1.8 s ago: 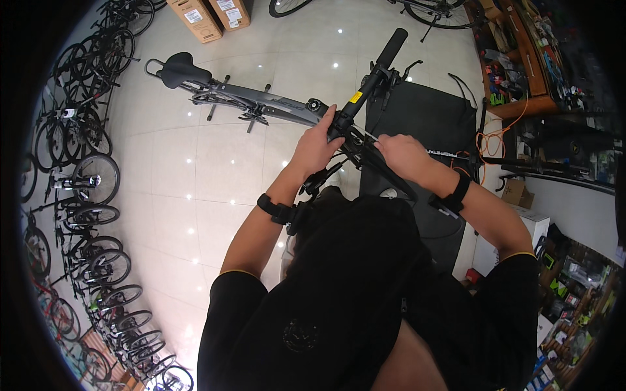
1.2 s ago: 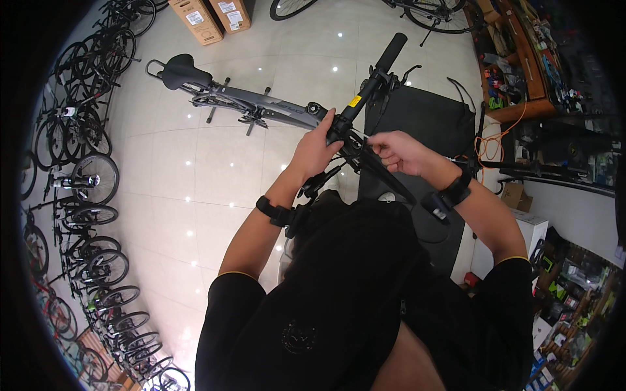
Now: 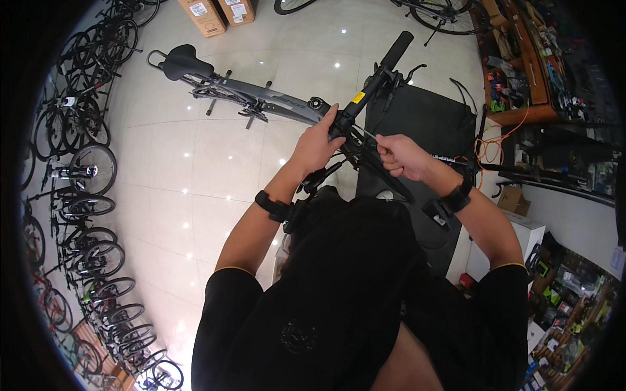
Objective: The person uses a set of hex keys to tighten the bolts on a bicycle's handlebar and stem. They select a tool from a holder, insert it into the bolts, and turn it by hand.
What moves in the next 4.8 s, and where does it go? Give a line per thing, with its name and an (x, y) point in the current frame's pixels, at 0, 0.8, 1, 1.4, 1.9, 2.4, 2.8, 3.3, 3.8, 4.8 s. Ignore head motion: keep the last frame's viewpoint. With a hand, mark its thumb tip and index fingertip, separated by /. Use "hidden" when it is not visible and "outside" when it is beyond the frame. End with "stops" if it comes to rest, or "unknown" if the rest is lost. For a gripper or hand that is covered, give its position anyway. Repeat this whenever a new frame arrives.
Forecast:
silver L-shaped hex key: (374, 138) (372, 141) (369, 142) (368, 144) (365, 141) (366, 140) (375, 155) (368, 155) (370, 159) (368, 152)
left hand: (342, 140)/(334, 105) (343, 140)/(336, 104) (344, 140)/(336, 104) (344, 140)/(336, 104) (345, 140)/(336, 105) (344, 140)/(337, 104) (345, 140)/(336, 104) (335, 141)/(316, 122) (377, 173)/(370, 165) (371, 167)/(383, 151)
right hand: (378, 139)/(387, 154) (376, 147)/(387, 151) (373, 149)/(384, 153) (372, 150)/(383, 155) (368, 140)/(376, 153) (365, 144)/(376, 147) (361, 145)/(369, 154) (350, 143)/(357, 150) (352, 142)/(354, 152) (348, 140)/(354, 145)

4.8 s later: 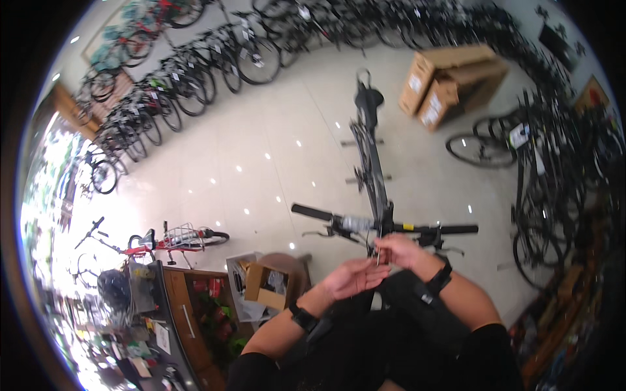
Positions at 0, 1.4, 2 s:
left hand: (370, 255)/(385, 259) (377, 257)/(360, 259) (371, 261)/(363, 256)

